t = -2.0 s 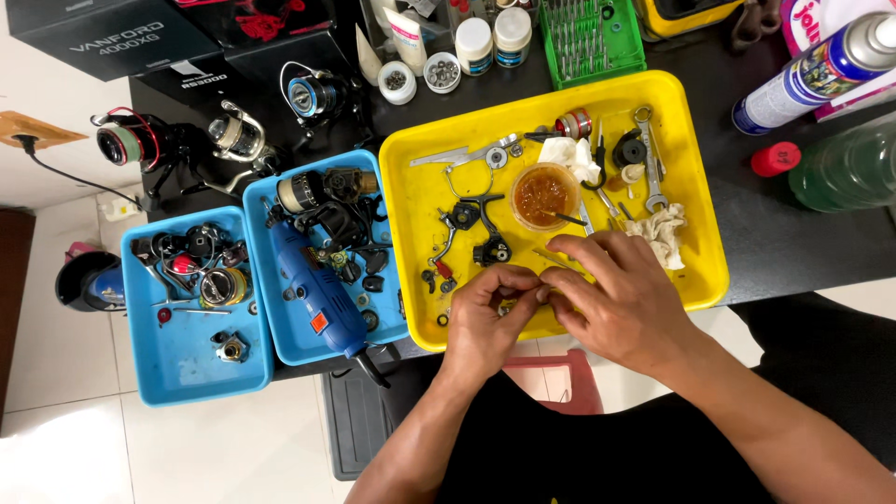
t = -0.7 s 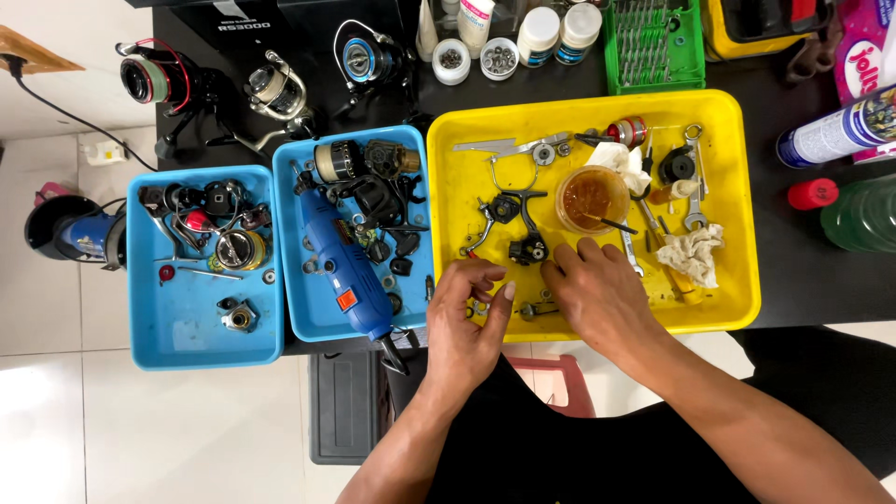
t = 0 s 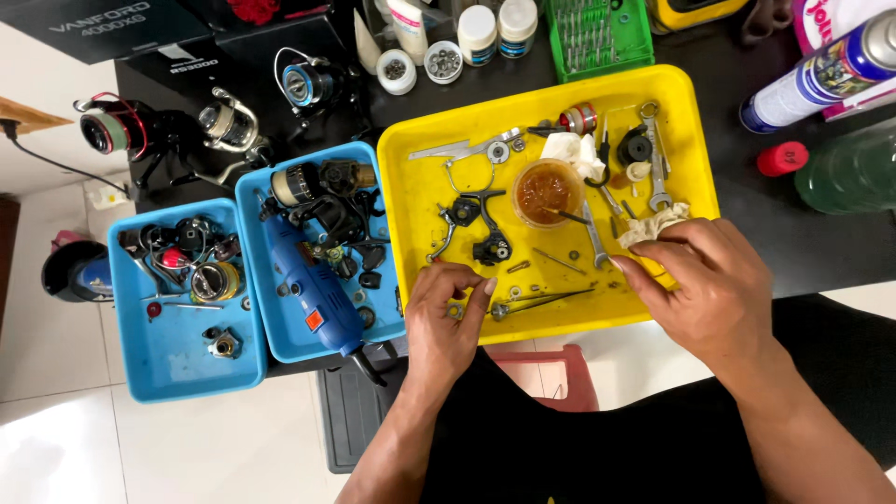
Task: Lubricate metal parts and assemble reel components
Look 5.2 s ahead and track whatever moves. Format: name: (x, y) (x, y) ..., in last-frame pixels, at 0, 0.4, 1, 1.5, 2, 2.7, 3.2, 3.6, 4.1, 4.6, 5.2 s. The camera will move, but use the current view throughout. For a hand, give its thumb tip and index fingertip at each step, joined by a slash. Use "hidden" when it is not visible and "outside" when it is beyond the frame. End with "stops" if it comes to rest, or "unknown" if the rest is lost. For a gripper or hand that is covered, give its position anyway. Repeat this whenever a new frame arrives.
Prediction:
crumpled stained tissue: (654, 225) (651, 229) (650, 242) (644, 252) (644, 234) (643, 225) stops
thin metal rod: (559, 260) (559, 260) (559, 260) (559, 260) (559, 260) (559, 260) (549, 264) (538, 273) (525, 277) (554, 259) (558, 265)
left hand: (491, 283)/(482, 287) (486, 279)/(480, 284) (447, 278)/(436, 276) (449, 283)/(434, 267) (423, 308)/(435, 297) (473, 258)/(472, 234) (470, 245)/(471, 229) (517, 283)/(515, 257) (516, 280)/(516, 267) (448, 239)/(449, 242) (432, 253)/(442, 236)
right hand: (617, 257)/(645, 254) (623, 250)/(641, 247) (627, 243)/(638, 241) (631, 260)/(642, 237) (682, 253)/(645, 250) (574, 262)/(580, 248) (567, 283)/(581, 276) (559, 283)/(563, 281) (553, 278)/(554, 279) (570, 271)/(577, 261) (589, 261)/(595, 251)

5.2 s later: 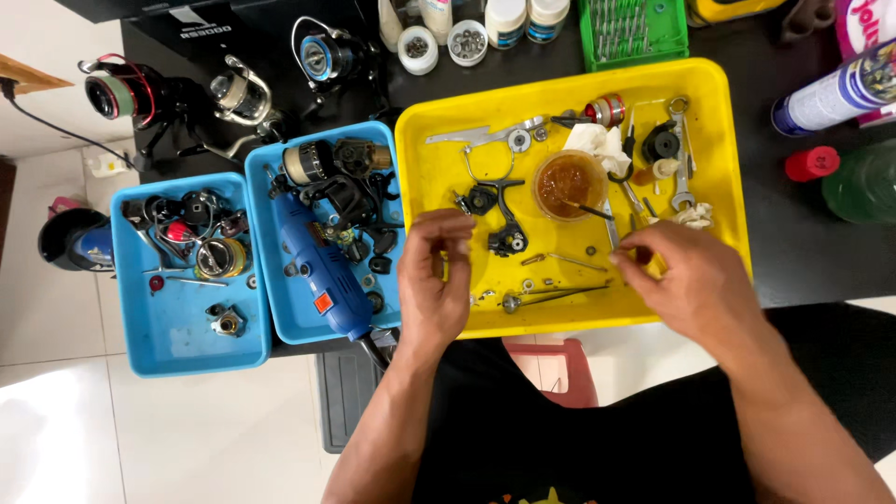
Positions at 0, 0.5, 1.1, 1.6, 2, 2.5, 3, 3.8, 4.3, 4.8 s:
crumpled stained tissue: (692, 217) (680, 232) (690, 224) (687, 236) stops
small silver bearing: (591, 251) (591, 251) (591, 251) (591, 251) (591, 251) (591, 251) (591, 251) (591, 251) (591, 251) (584, 271)
left hand: (456, 244)/(468, 227) (452, 261)/(443, 260) (410, 264)/(419, 260) (323, 315)/(381, 259) (316, 324)/(365, 252) (323, 317)/(369, 248) (330, 307)/(386, 249) (402, 264)/(437, 253) (453, 291)/(444, 298) (452, 293)/(447, 293)
right hand: (613, 261)/(620, 251) (676, 245)/(677, 234) (686, 255)/(687, 248) (568, 286)/(568, 273) (448, 279)/(448, 270) (433, 275)/(437, 268) (486, 275)/(489, 263) (573, 302)/(580, 294) (609, 258)/(606, 244) (599, 260)/(622, 265)

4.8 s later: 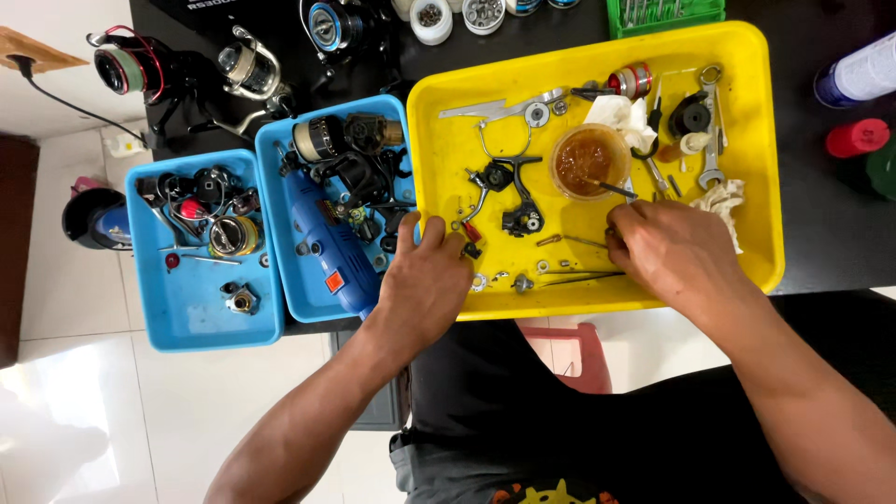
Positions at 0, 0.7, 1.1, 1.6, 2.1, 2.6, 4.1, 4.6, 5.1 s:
small black ring sleeve: hidden (553, 274) (584, 271) (592, 272) (589, 268) (588, 264) (596, 309) (585, 265) (583, 274)
small silver bearing: (599, 249) (582, 289) (599, 276) (598, 275) (591, 270) hidden hidden hidden hidden
left hand: (462, 270)/(457, 270) (554, 285)/(542, 268) (584, 281)/(576, 266) (593, 284)/(588, 269) (586, 280)/(579, 266) (588, 275)/(583, 260) (604, 322)/(589, 299) (583, 269)/(576, 255) (584, 271)/(578, 260)
right hand: (615, 237)/(639, 242) (594, 300)/(584, 285) (613, 285)/(608, 269) (607, 282)/(606, 266) (608, 278)/(604, 264) (603, 273)/(603, 258) (613, 315)/(612, 302) (598, 267)/(596, 262) (600, 277)/(591, 269)

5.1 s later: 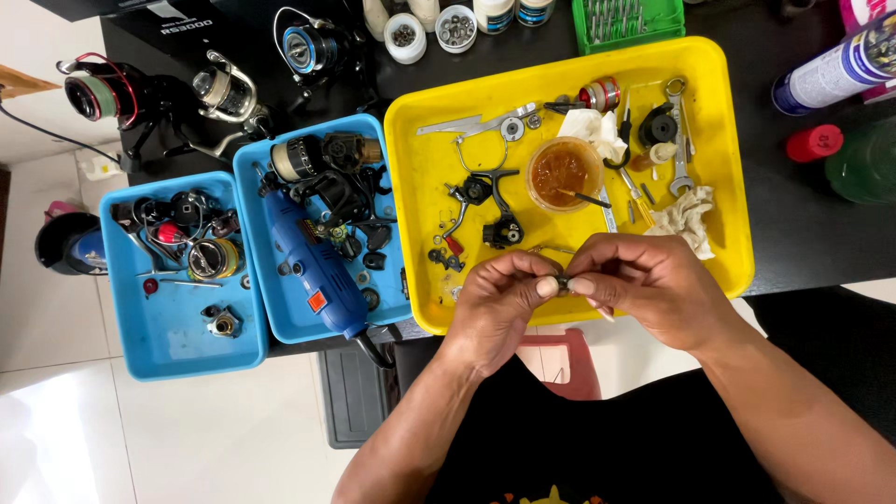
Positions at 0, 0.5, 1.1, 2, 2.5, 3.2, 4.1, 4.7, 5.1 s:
small black ring sleeve: (563, 284) (564, 284) (561, 267) (569, 277) (564, 284) (574, 286) (572, 294) (574, 293) (582, 281)
left hand: (562, 282)/(555, 271) (562, 284)/(558, 275) (559, 277)/(551, 264) (574, 292)/(564, 262) (568, 296)/(562, 269) (568, 293)/(573, 291) (561, 298)/(568, 291) (562, 299)/(573, 283) (571, 292)/(583, 277)
right hand: (578, 288)/(569, 280) (578, 286)/(569, 278) (586, 282)/(582, 269) (585, 289)/(584, 278) (582, 294)/(576, 268) (585, 284)/(580, 275) (585, 301)/(578, 281) (585, 298)/(578, 278) (594, 302)/(590, 258)

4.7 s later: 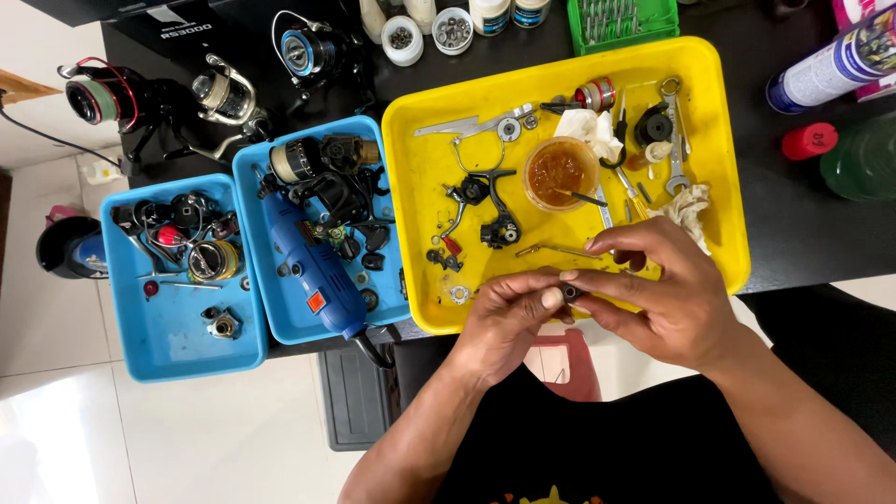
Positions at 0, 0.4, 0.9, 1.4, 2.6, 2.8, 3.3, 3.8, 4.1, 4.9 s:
small oil bottle with cream nozzle: (648, 155) (648, 155) (648, 155) (667, 170) (642, 290) (640, 287) (626, 260) (605, 268) stops
small black ring sleeve: (568, 291) (576, 280) (560, 288) (557, 305) (563, 281) (564, 279) (543, 267) (546, 282) (555, 289) (557, 287)
small silver bearing: (568, 291) (576, 280) (560, 288) (557, 305) (563, 281) (564, 279) (543, 267) (546, 282) (555, 289) (557, 287)
left hand: (557, 297)/(567, 282) (565, 290)/(578, 276) (554, 301)/(565, 283) (555, 325)/(552, 296) (568, 298)/(555, 276) (572, 298)/(554, 273) (554, 289)/(533, 267) (554, 306)/(534, 277) (558, 311)/(546, 277) (560, 308)/(549, 275)
right hand: (580, 297)/(572, 276) (588, 300)/(584, 257) (635, 181)/(672, 137) (648, 170)/(669, 147) (628, 312)/(648, 271) (631, 312)/(646, 270) (629, 293)/(629, 243) (619, 292)/(627, 251) (623, 289)/(630, 255) (619, 282)/(624, 256)

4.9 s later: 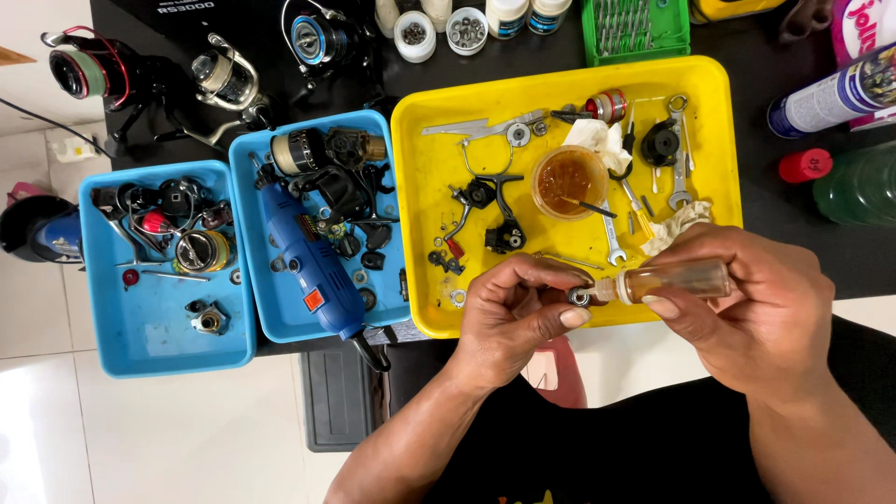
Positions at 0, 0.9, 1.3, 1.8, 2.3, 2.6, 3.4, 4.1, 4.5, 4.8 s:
small oil bottle with cream nozzle: (665, 281) (664, 282) (664, 282) (660, 280) (656, 276) (652, 268) (631, 249) (613, 243) (613, 246) (611, 251)
small black ring sleeve: (580, 297) (577, 295) (574, 293) (574, 295) (576, 289) (575, 284) (555, 266) (544, 253) stops
small silver bearing: (580, 297) (577, 295) (574, 293) (574, 295) (576, 289) (575, 284) (555, 266) (544, 253) stops
left hand: (582, 319)/(571, 284) (580, 317)/(569, 283) (578, 314)/(567, 283) (578, 317)/(569, 284) (580, 313)/(569, 282) (580, 305)/(567, 273) (552, 281)/(553, 253) (531, 259)/(543, 243) stops
right hand: (650, 296)/(653, 270) (647, 294)/(659, 268) (648, 293)/(656, 270) (644, 291)/(660, 262) (640, 290)/(652, 260) (634, 282)/(647, 254) (620, 262)/(629, 239) (594, 257)/(607, 231) (594, 257)/(606, 234) (592, 263)/(608, 239)

